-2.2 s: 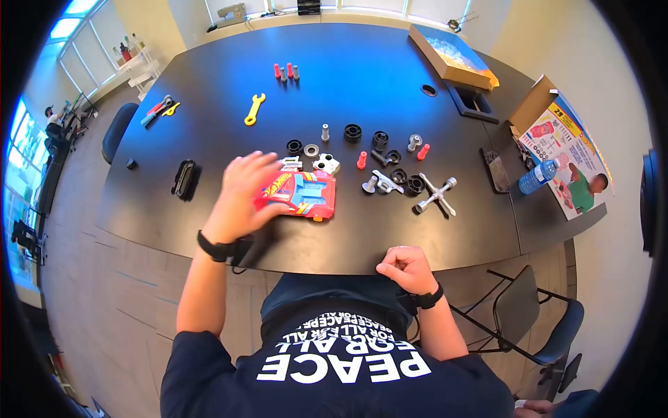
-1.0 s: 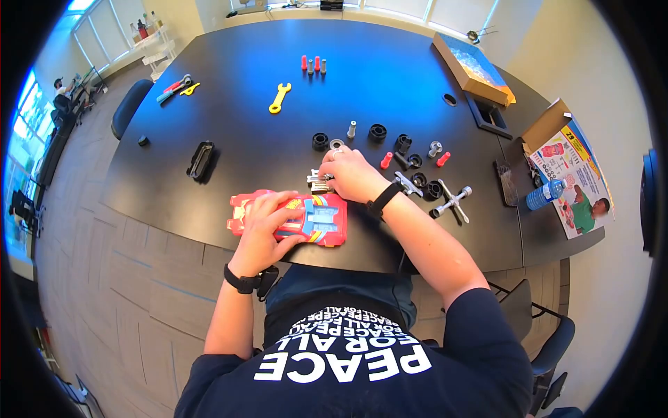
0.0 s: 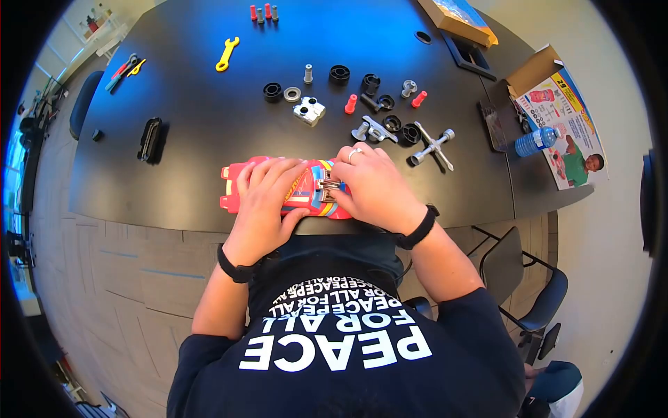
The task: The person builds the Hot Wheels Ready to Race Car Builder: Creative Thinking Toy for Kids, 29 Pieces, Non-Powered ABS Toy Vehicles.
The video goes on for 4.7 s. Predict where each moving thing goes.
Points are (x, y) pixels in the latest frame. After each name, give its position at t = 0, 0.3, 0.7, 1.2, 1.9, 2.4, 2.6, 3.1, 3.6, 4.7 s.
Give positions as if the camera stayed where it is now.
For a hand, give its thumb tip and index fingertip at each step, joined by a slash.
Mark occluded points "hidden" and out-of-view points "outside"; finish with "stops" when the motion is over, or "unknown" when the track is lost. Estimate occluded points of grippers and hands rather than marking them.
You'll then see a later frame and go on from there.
red toy car body: (290, 189) (293, 190) (293, 189) (290, 195) (301, 202) (323, 201) (327, 202) (325, 200) (320, 204) (345, 201)
chrome exhaust pipes piece: (329, 188) (332, 188) (332, 186) (354, 196) stops
chrome engine block with two holes: (309, 110) (309, 110) (309, 110) (306, 110) (294, 194) (296, 201) (322, 202) stops
red plastic screw: (351, 103) (351, 103) (351, 103) (351, 103) (351, 103) (351, 103) (351, 103) (348, 107) (297, 186) (320, 191)
gray cross wrench: (432, 147) (432, 147) (432, 147) (432, 147) (432, 147) (432, 147) (432, 147) (432, 147) (432, 147) (419, 139)
left hand: (303, 209)/(307, 161) (305, 209)/(308, 163) (303, 210)/(307, 163) (304, 214)/(299, 167) (293, 235)/(266, 170) (307, 237)/(287, 175) (302, 237)/(287, 172) (300, 238)/(283, 171) (301, 236)/(283, 173) (321, 241)/(305, 168)
right hand: (335, 189)/(339, 178) (340, 189)/(343, 179) (343, 184)/(345, 163) (308, 147)/(303, 120) (309, 205)/(296, 178) (317, 216)/(301, 187) (358, 165)/(353, 133) (346, 124)/(342, 100) (298, 177)/(288, 173) (447, 135)/(441, 120)

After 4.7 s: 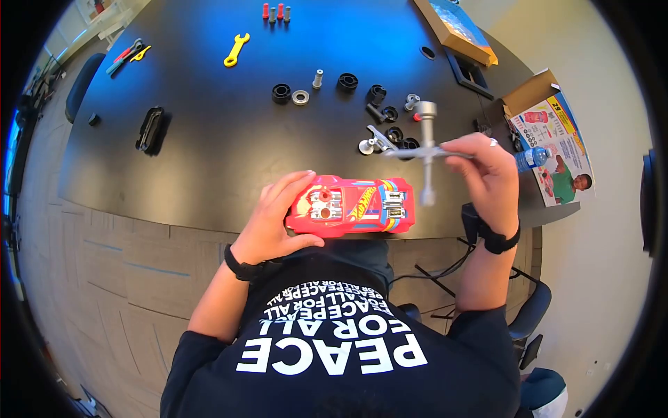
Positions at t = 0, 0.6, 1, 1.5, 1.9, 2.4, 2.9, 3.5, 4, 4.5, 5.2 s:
red toy car body: (351, 207) (346, 212) (345, 212) (346, 214) (351, 208) (355, 207) (357, 206) (358, 204) (354, 209) (346, 209) (335, 210)
red plastic screw: (416, 117) (416, 117) (416, 117) (416, 117) (416, 117) (416, 117) (418, 114) (335, 231) (323, 213) hidden hidden
gray cross wrench: (428, 153) (336, 200) (326, 194) (339, 194) (398, 126) (467, 127) (454, 128) (385, 231) (417, 208) (354, 199) (328, 210)
left hand: (323, 245)/(313, 172) (317, 244)/(309, 177) (316, 243)/(309, 178) (318, 243)/(309, 180) (318, 241)/(307, 177) (319, 240)/(310, 178) (318, 238)/(311, 178) (328, 261)/(322, 226) (326, 217)/(324, 175) (317, 226)/(311, 169) (308, 229)/(302, 178)
right hand: (453, 151)/(449, 137) (356, 190)/(365, 177) (342, 198)/(356, 178) (338, 201)/(358, 182) (416, 116)/(418, 115) (444, 103)/(444, 100) (418, 113)/(429, 111) (333, 241)/(329, 218) (437, 193)/(430, 159) (364, 184)/(342, 163) (348, 201)/(362, 185)

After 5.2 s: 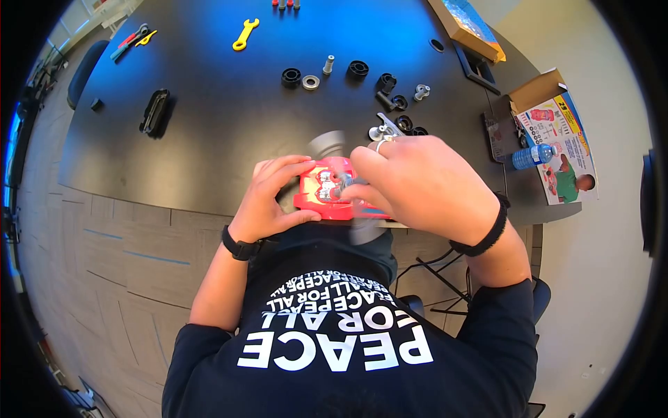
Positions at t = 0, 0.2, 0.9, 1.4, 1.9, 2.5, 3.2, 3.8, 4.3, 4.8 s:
red toy car body: (344, 195) (339, 196) (343, 196) (335, 195) (346, 176) (322, 178) (316, 176) (327, 177) (316, 176) (313, 182)
gray cross wrench: (348, 187) (337, 187) (351, 188) (349, 191) (465, 156) stops
black toy wheel: (386, 84) (386, 84) (386, 84) (386, 84) (386, 84) (386, 84) (381, 82) (383, 172) (371, 180) (365, 189)
left hand: (316, 214)/(312, 162) (315, 215)/(311, 163) (317, 216)/(312, 165) (316, 216)/(312, 163) (314, 212)/(301, 155) (298, 220)/(282, 143) (307, 212)/(322, 152) (298, 217)/(313, 151) (287, 214)/(300, 150) (279, 216)/(295, 151)
right hand: (362, 183)/(376, 167) (339, 186)/(355, 164) (335, 183)/(373, 172) (341, 201)/(354, 180) (472, 154)/(471, 156) (423, 127)/(429, 116) (373, 89)/(374, 71) (375, 194)/(384, 154) (368, 195)/(372, 165) (360, 196)/(362, 160)

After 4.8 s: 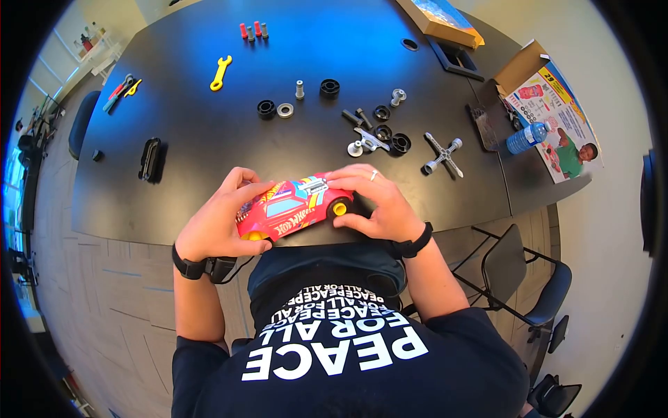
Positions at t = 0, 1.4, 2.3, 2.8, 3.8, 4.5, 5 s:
red toy car body: (293, 208) (293, 192) (273, 198) (272, 198) (226, 206) (246, 208) (246, 210)
black toy wheel: (340, 208) (324, 197) stops
black wheel rim ring: (383, 133) (390, 119) (364, 163) (386, 146) hidden hidden hidden
silver wheel rim ring: (285, 110) (285, 110) (285, 110) (285, 110) (284, 118) (335, 177) (319, 195)
left hand: (265, 244)/(272, 182) (313, 216)/(300, 160) (339, 191)/(321, 160) (339, 191)/(321, 160) (288, 202)/(266, 170) (317, 207)/(300, 172) (322, 210)/(305, 173)
right hand: (339, 215)/(333, 181) (390, 128)/(390, 110) (363, 177)/(360, 140) (381, 157)/(382, 133) (295, 140)/(283, 109) (341, 167)/(333, 154) (325, 185)/(318, 179)

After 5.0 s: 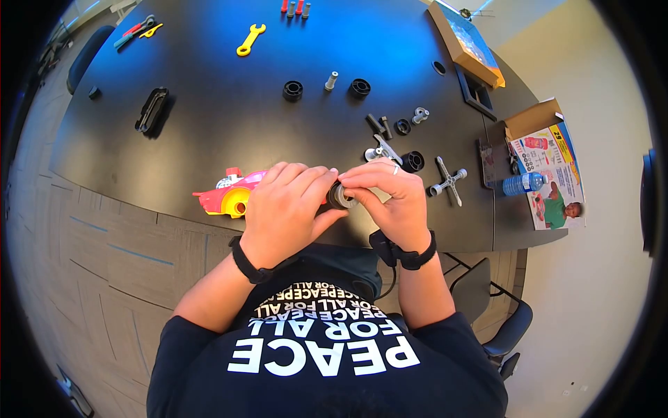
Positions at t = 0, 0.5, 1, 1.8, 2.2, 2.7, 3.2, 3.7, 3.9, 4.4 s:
silver plastic bolt: (421, 114) (421, 114) (421, 114) (421, 114) (436, 118) (374, 178) (384, 181) (374, 175) (375, 178) (351, 201)
right hand: (350, 186)/(347, 178) (346, 185)/(343, 179) (338, 199)/(341, 179) (415, 135)/(425, 116) (422, 122)/(439, 101) (353, 186)/(358, 158) (375, 189)/(375, 167) (348, 185)/(350, 156) (362, 185)/(366, 166) (339, 206)/(348, 186)

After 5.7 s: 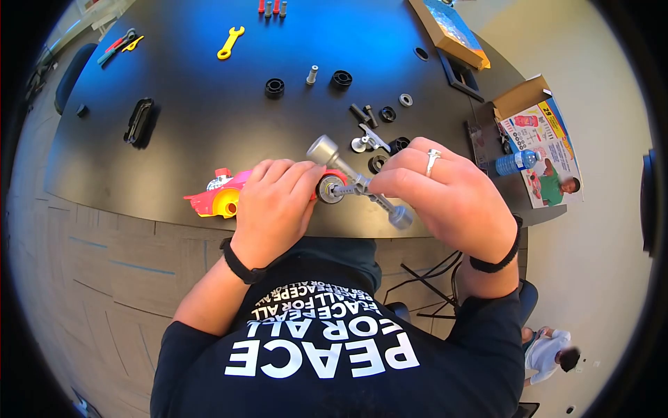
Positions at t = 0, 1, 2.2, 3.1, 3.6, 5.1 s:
red toy car body: (254, 190) (252, 190) (261, 192) (263, 187) (267, 176) (291, 178)
gray cross wrench: (359, 184) (335, 190) (360, 181) (427, 178) (429, 169) hidden
black toy wheel: (400, 145) (400, 145) (400, 145) (400, 145) (400, 145) (267, 202)
left hand: (310, 195)/(322, 167) (309, 191)/(321, 164) (317, 184)/(324, 156) (315, 183)/(329, 155) (316, 169)/(324, 131) (277, 217)/(242, 186)
right hand: (395, 186)/(385, 179) (343, 208)/(356, 176) (343, 173)/(350, 126) (422, 153)/(416, 151) (421, 162)/(430, 146) (402, 127)/(405, 102)

